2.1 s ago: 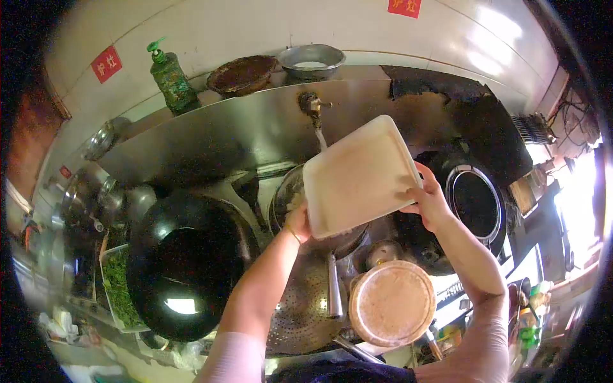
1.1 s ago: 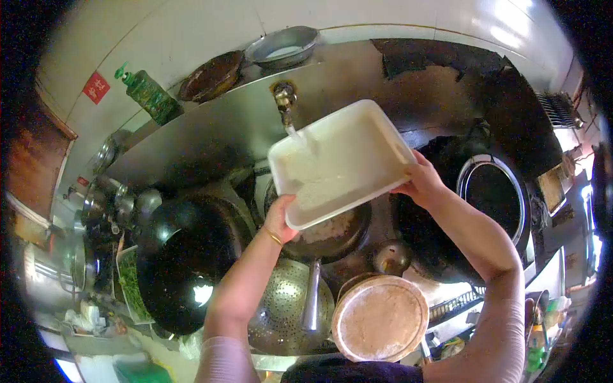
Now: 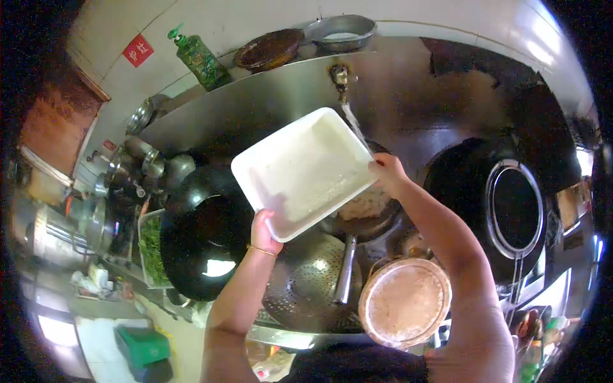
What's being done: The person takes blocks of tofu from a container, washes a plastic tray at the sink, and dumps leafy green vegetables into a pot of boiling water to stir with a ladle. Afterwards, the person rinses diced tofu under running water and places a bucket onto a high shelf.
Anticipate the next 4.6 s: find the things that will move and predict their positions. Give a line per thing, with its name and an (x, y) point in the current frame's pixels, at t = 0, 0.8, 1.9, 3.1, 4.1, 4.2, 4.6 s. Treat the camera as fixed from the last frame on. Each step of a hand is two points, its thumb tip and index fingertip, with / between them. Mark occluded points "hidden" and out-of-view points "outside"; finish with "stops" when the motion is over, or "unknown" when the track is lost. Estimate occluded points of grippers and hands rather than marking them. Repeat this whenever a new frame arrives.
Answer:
white plastic tray: (305, 173) (320, 236) (221, 374) (336, 367) (249, 368) (252, 361) (260, 343)
left hand: (275, 210)/(279, 197) (243, 331)/(211, 306) outside/(213, 382) outside/(313, 382) outside/(249, 379) (244, 381)/(247, 374) (256, 365)/(260, 358)
right hand: (371, 166)/(368, 162) (287, 215)/(288, 203) (264, 367)/(265, 353) outside/(360, 374) (289, 365)/(286, 356) (293, 358)/(292, 348) (321, 360)/(321, 348)

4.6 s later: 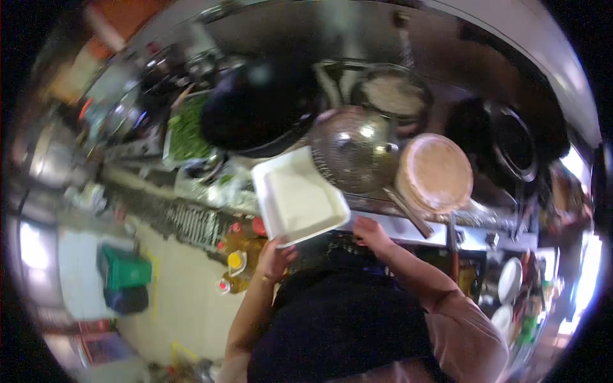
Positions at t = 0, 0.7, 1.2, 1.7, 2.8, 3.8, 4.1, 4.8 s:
left hand: (277, 239)/(282, 235) (259, 278)/(265, 276) (259, 297)/(263, 295) (271, 288)/(268, 284) (290, 280)/(287, 275) (411, 166)/(411, 164) (412, 162)/(411, 167) (414, 167)/(412, 156)
right hand: (355, 229)/(355, 220) (431, 210)/(437, 200) (431, 208)/(434, 196) (465, 182)/(468, 178) (419, 204)/(432, 196) (469, 170)/(468, 172) (468, 167)/(467, 172) (467, 164)/(466, 167)

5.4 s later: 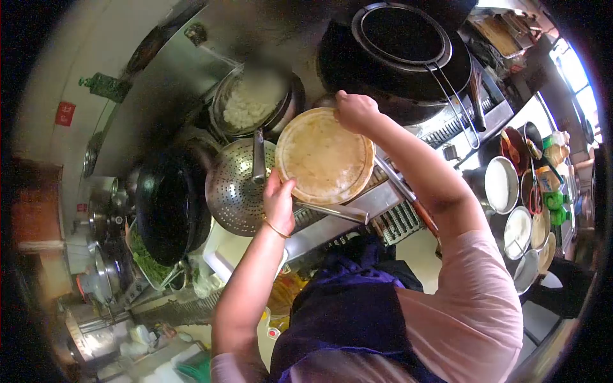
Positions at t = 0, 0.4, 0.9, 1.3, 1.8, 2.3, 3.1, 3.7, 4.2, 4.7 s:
round beige bucket lid: (325, 156) (324, 156) (301, 162) (302, 177) (268, 171) (273, 161) (325, 160) stops
small white tofu piece: hidden hidden hidden hidden hidden (358, 138) (317, 262) (253, 345) (263, 349) (261, 327)
left hand: (293, 180)/(289, 162) (288, 180)/(287, 163) (273, 186)/(275, 180) (273, 208)/(275, 203) (245, 214)/(247, 204) (245, 207)/(246, 202) (273, 257)/(272, 247) (251, 351)/(252, 350) (181, 324)/(187, 325) (171, 264)/(173, 264)
right hand: (337, 113)/(345, 104) (327, 115)/(345, 104) (271, 107)/(269, 118) (322, 159)/(327, 153) (340, 185)/(343, 182) (355, 131)/(350, 132) (312, 253)/(311, 257) (248, 340)/(249, 343) (259, 343)/(258, 345) (253, 327)/(262, 320)

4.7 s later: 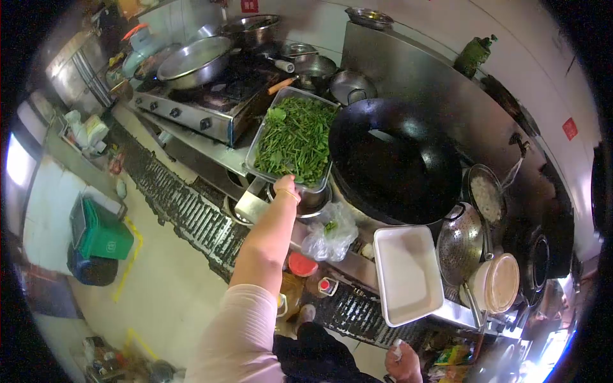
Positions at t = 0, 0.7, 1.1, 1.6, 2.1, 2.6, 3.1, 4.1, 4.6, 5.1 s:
clear plastic container: (295, 138) (154, 234) (96, 304) (64, 252) (87, 92) (160, 44) (179, 31) (180, 32) (166, 20) (166, 14)
bunch of leafy green vegetables: (296, 138) (156, 235) (101, 305) (67, 253) (85, 92) (157, 41) (172, 34) (172, 44) (162, 42) (185, 63)
small white tofu piece: (397, 349) (321, 335) (175, 327) (130, 302) (144, 206) (161, 159) (161, 68) (201, 54) (172, 13) (160, 15)
left hand: (290, 173)/(290, 175) (145, 282)/(152, 267) (100, 335)/(105, 328) (61, 285)/(66, 279) (62, 114)/(70, 106) (137, 35)/(144, 37) (165, 18)/(169, 16) (173, 9)/(176, 6) (149, 13)/(150, 11) (147, 14)/(147, 12)
right hand: (393, 346)/(394, 343) (323, 328)/(324, 329) (175, 322)/(176, 325) (128, 296)/(129, 299) (147, 199)/(146, 201) (165, 155)/(165, 155) (164, 63)/(163, 64) (197, 58)/(203, 54) (171, 30)/(163, 18) (152, 29)/(152, 25)

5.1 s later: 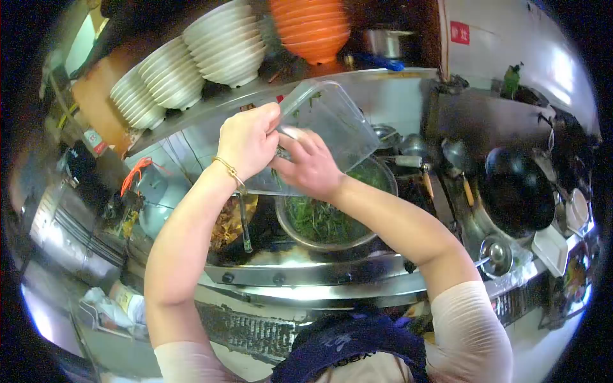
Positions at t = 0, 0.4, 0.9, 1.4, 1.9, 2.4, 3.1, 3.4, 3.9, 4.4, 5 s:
clear plastic container: (311, 129) (290, 127) (248, 121) (126, 307) outside outside hidden hidden hidden hidden hidden
steel ladle: (490, 257) (490, 257) (490, 257) (490, 257) (490, 257) (490, 257) (490, 257) (490, 257) (491, 253) (378, 192) (302, 194)
left hand: (271, 130)/(268, 125) (240, 127)/(231, 125) (177, 154)/(167, 165) (138, 366)/(136, 366) outside outside (225, 358)/(228, 360) (242, 352)/(244, 356) (292, 330)/(299, 334) (303, 266)/(303, 262) (301, 272)/(305, 260)
right hand: (284, 166)/(275, 155) (328, 187)/(327, 176) (337, 196)/(339, 192) (318, 219)/(322, 200) (336, 163)/(339, 151) (291, 218)/(289, 192) (399, 335)/(403, 315) (474, 307)/(475, 306) (474, 262)/(473, 264) (428, 220)/(415, 205) (340, 208)/(330, 198)

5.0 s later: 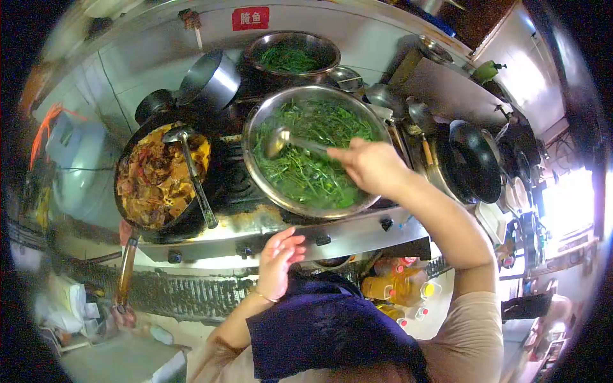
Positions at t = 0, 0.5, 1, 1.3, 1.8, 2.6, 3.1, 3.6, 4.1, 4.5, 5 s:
steel ladle: (298, 143) (406, 156) (352, 162) (339, 128) (338, 134) (393, 172) (353, 140) (320, 133) (366, 133) (338, 154) (343, 165)
left hand: (292, 247)/(291, 229) (258, 217)/(258, 205) (223, 167)/(255, 164) (225, 200)/(243, 192) (333, 237)/(316, 217) (294, 256)/(291, 248) (279, 256)/(278, 248) (322, 252)/(318, 231) (358, 258)/(359, 256) (274, 199)/(268, 194) (275, 167)/(277, 165)
right hand: (352, 166)/(338, 152) (456, 184)/(446, 171) (386, 176)/(375, 168) (381, 153)/(370, 143) (352, 141)/(346, 141) (434, 184)/(424, 176) (384, 159)/(375, 149) (334, 142)/(326, 134) (401, 152)/(392, 139) (380, 174)/(369, 171) (383, 179)/(371, 181)

